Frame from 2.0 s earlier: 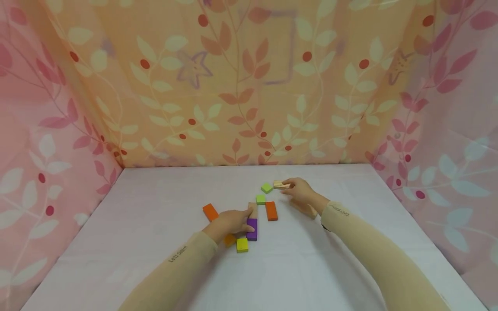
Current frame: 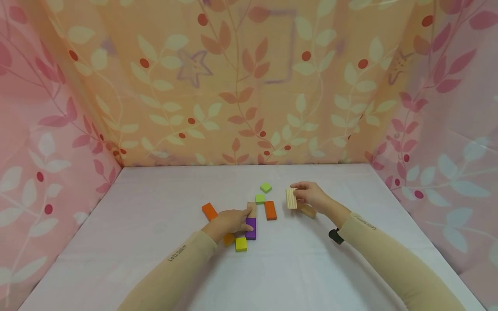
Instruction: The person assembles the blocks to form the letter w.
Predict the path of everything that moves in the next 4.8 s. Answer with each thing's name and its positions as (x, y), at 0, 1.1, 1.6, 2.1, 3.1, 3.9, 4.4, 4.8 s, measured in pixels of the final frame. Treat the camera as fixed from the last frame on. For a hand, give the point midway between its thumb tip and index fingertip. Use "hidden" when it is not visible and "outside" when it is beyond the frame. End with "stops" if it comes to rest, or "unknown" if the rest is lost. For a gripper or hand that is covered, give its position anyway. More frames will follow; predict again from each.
striped wooden block: (291, 199) (283, 231) (280, 234) (276, 230) stops
right hand: (291, 191) (282, 224) (282, 238) (277, 235) (274, 232) (277, 220) (274, 187) (265, 187)

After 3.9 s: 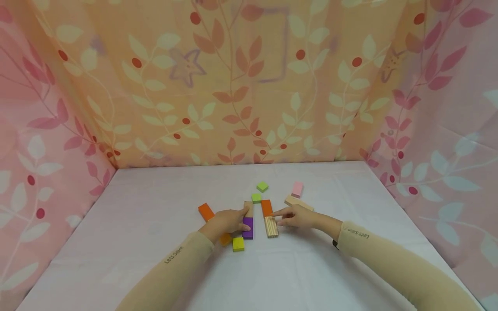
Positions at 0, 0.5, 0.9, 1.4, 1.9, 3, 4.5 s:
green square block: (262, 187) (262, 187) (262, 187) (269, 186) (278, 193) (289, 228) (285, 240)
left hand: (248, 220) (248, 220) (248, 221) (248, 220) (248, 221) (269, 219) (268, 219)
right hand: (273, 219) (270, 186) (261, 186) (269, 189) (276, 189) (288, 227) (282, 240)

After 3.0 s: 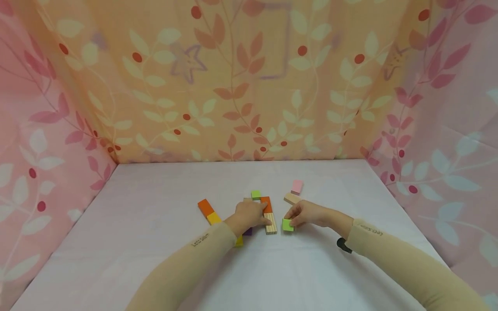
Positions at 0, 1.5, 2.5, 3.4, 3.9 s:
green square block: (288, 225) (284, 237) stops
right hand: (287, 225) (281, 237) (282, 225) (304, 206) (304, 209)

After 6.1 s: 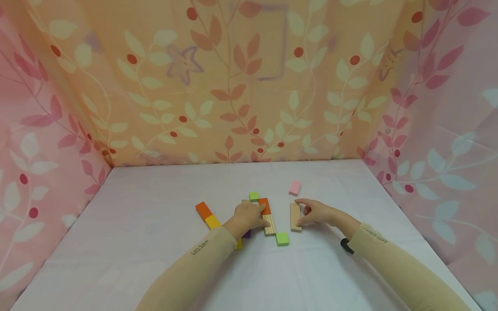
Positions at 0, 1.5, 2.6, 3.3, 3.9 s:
pink block: (295, 187) (295, 187) (295, 188) (295, 189) (291, 197)
right hand: (295, 213) (289, 218) (299, 185) (295, 189) (291, 197)

